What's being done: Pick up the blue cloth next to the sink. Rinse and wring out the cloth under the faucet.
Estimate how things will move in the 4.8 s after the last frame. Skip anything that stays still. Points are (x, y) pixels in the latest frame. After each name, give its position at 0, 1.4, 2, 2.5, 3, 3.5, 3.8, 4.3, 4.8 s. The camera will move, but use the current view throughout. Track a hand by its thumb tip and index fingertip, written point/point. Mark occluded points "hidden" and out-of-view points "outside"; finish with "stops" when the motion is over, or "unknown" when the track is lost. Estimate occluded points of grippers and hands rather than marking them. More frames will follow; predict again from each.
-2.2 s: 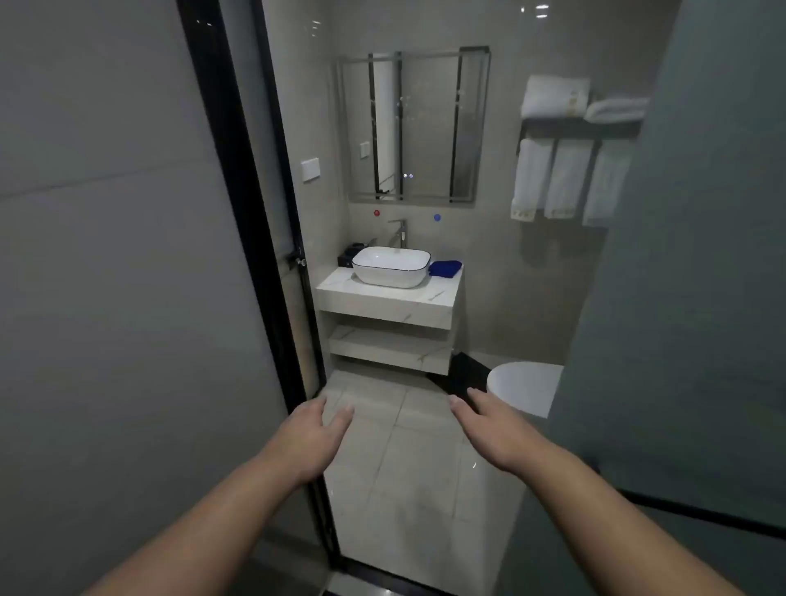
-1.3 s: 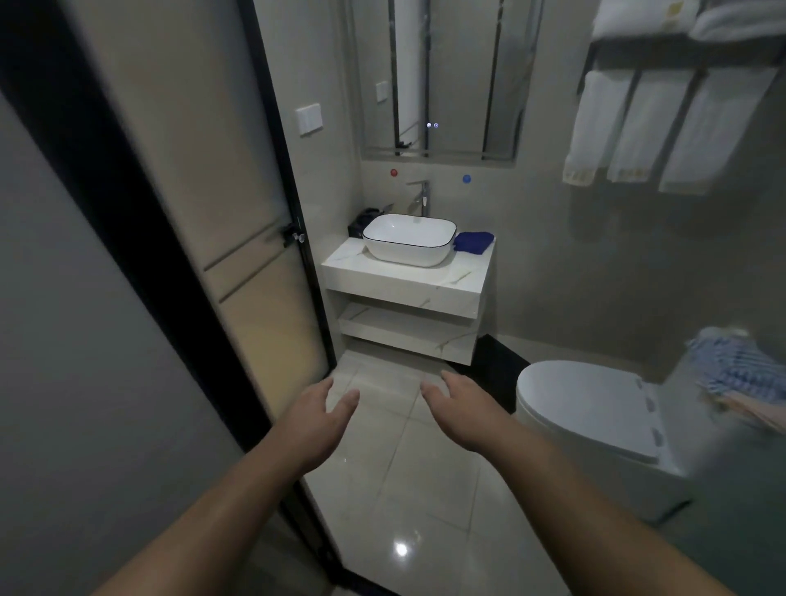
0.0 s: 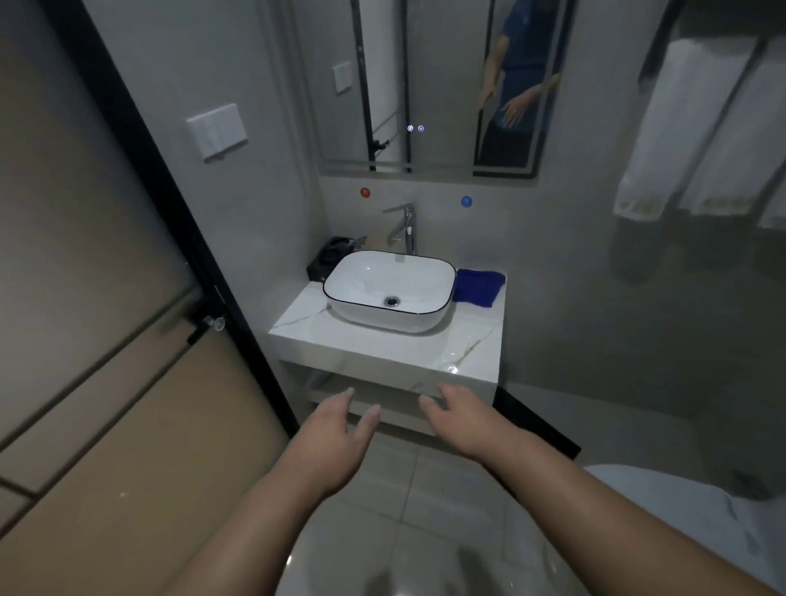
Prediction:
blue cloth: (478, 288) (478, 288) (478, 288) (478, 288) (475, 284) (476, 301) (454, 256) (392, 290) (395, 299)
left hand: (375, 407)/(348, 385) (370, 239)/(360, 233) (390, 232)/(392, 229) (390, 231)/(392, 228) (401, 238)/(407, 229) (401, 261)/(405, 262) (416, 235)/(418, 237) (376, 267)/(377, 277) (381, 263)/(384, 267)
right hand: (421, 396)/(439, 383) (393, 229)/(402, 230) (411, 224)/(425, 227) (405, 228)/(415, 232) (457, 264)/(458, 265) (476, 278)/(475, 282) (440, 225)/(439, 231) (408, 269)/(405, 268) (408, 288)/(411, 296)

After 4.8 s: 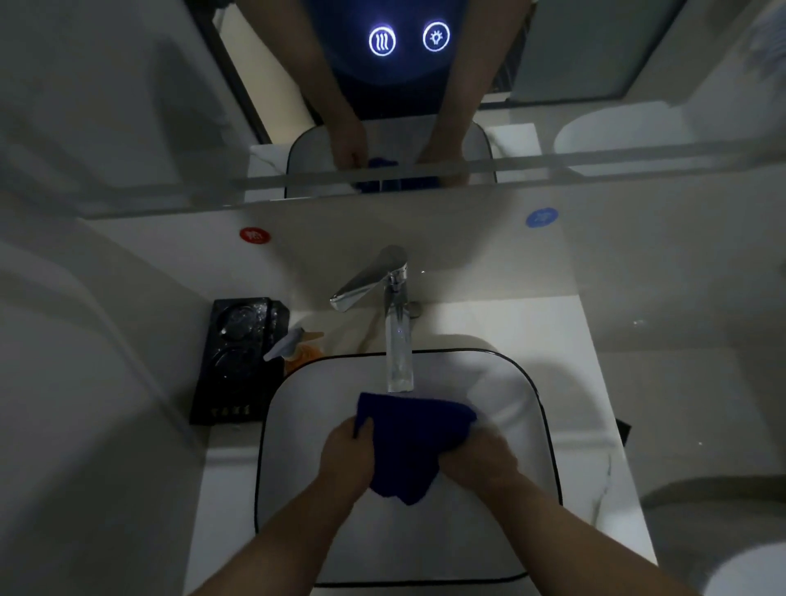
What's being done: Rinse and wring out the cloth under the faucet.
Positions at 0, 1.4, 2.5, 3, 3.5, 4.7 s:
blue cloth: (409, 442) (413, 424) (413, 456) (403, 447) (402, 443) (427, 433)
left hand: (368, 420)/(380, 433) (420, 427)/(390, 401) (396, 412)/(380, 413) (346, 314)/(359, 327) (337, 360)/(352, 367) (435, 517)/(413, 451)
right hand: (444, 451)/(448, 448) (438, 428)/(457, 433) (441, 434)/(451, 448) (445, 464)/(451, 457) (446, 450)/(449, 454) (471, 425)/(455, 403)

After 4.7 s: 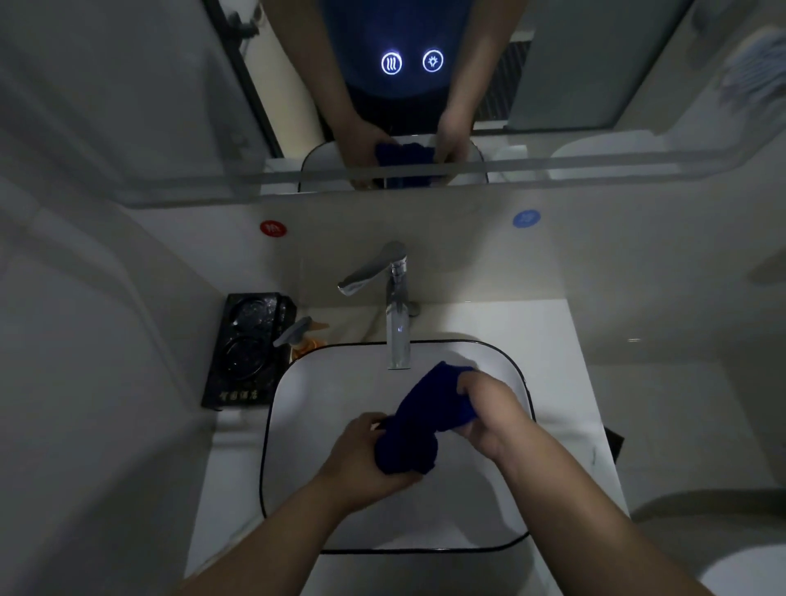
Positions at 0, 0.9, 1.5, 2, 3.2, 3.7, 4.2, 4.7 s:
blue cloth: (422, 415) (406, 445) (386, 435) (398, 468) (413, 448) (402, 446) (416, 441) (414, 437)
left hand: (428, 482)/(409, 427) (435, 445)/(441, 454) (410, 451)/(411, 454) (428, 506)/(409, 495) (425, 475)/(403, 446) (423, 472)/(416, 472) (414, 392)/(413, 446) (392, 400)/(412, 444)
right hand: (462, 401)/(448, 383) (434, 493)/(411, 504) (443, 465)/(415, 397) (423, 475)/(363, 408) (434, 476)/(431, 457) (431, 471)/(388, 405) (430, 451)/(410, 411) (439, 471)/(425, 452)

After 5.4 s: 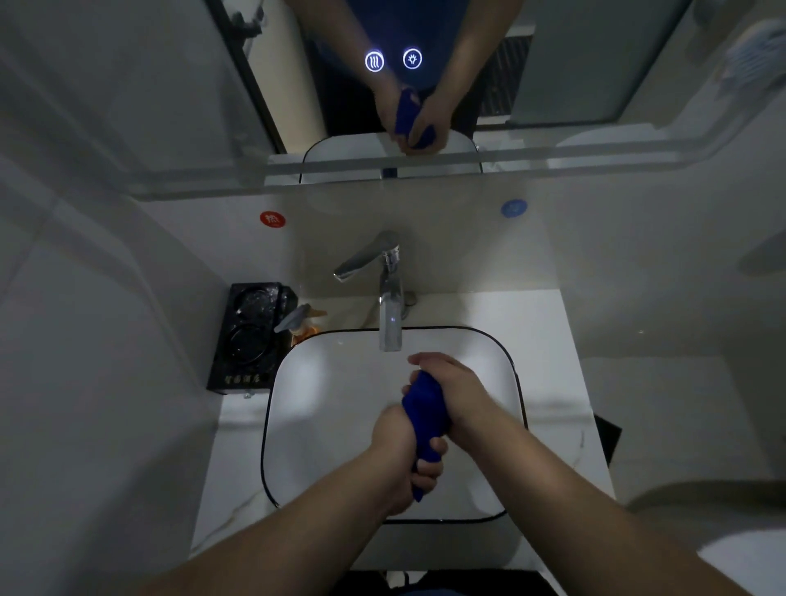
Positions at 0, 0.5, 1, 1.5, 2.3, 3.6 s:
blue cloth: (425, 415) (422, 378) (419, 387) (425, 403) (421, 410) (477, 416)
left hand: (409, 409)/(442, 435) (406, 347)/(418, 392) (410, 366)/(450, 421) (414, 394)/(441, 424) (397, 388)/(413, 429) (449, 372)/(446, 326)
right hand: (416, 368)/(408, 365) (432, 349)/(420, 355) (457, 334)/(428, 348) (413, 353)/(406, 357) (425, 370)/(416, 382) (480, 375)/(489, 304)

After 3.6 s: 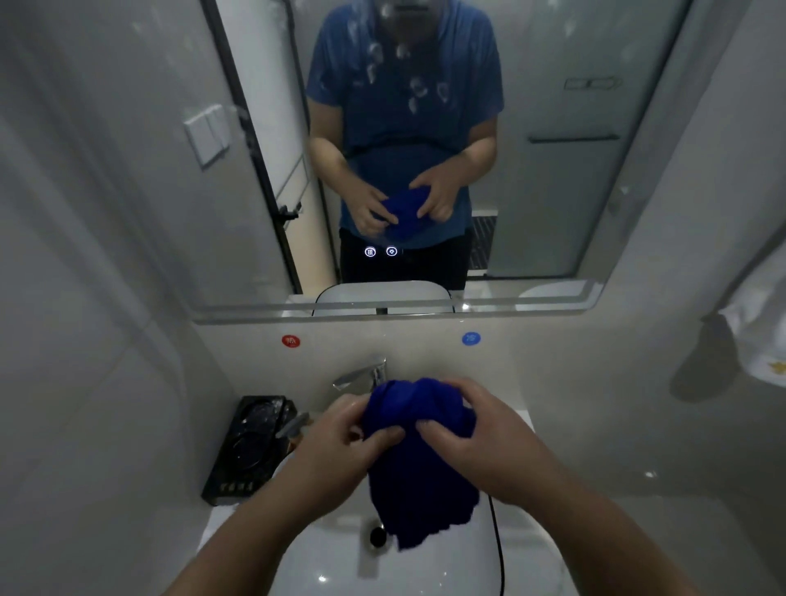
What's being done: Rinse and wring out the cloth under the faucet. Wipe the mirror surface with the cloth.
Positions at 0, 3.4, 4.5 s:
blue cloth: (420, 457) outside outside
left hand: (402, 426)/(404, 401) outside outside
right hand: (418, 424)/(427, 385) outside outside

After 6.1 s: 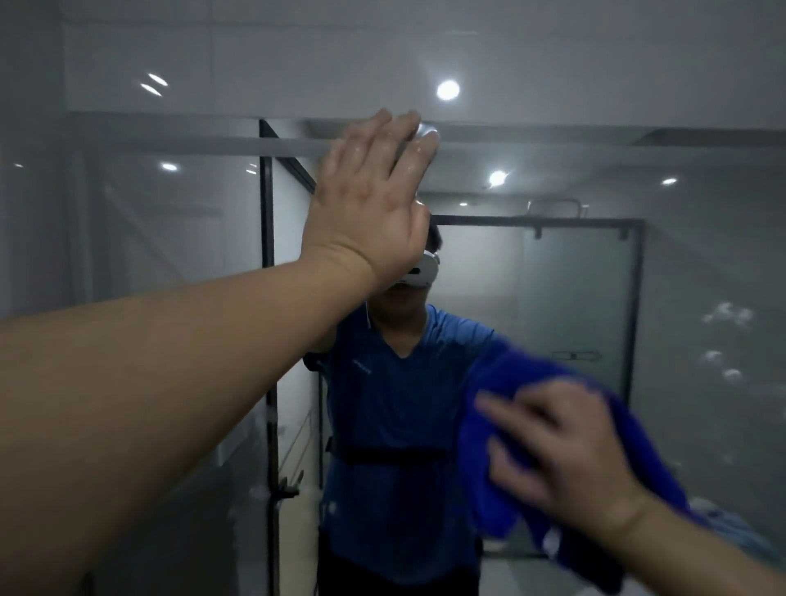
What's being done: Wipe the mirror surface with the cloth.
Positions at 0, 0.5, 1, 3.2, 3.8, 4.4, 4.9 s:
blue cloth: (559, 455) (438, 479) (657, 408) (781, 368) (530, 204) (456, 234) (156, 226)
left hand: (411, 201)/(421, 134) (413, 200)/(420, 133) (419, 204)/(425, 137) (630, 365)/(649, 306) (564, 229)/(582, 173) (500, 224)/(516, 141) (175, 168)/(123, 121)
right hand: (495, 423)/(486, 382) (371, 500)/(361, 450) (626, 348)/(629, 308) outside (547, 166)/(523, 119) (607, 115)/(597, 76) (449, 164)/(449, 134)

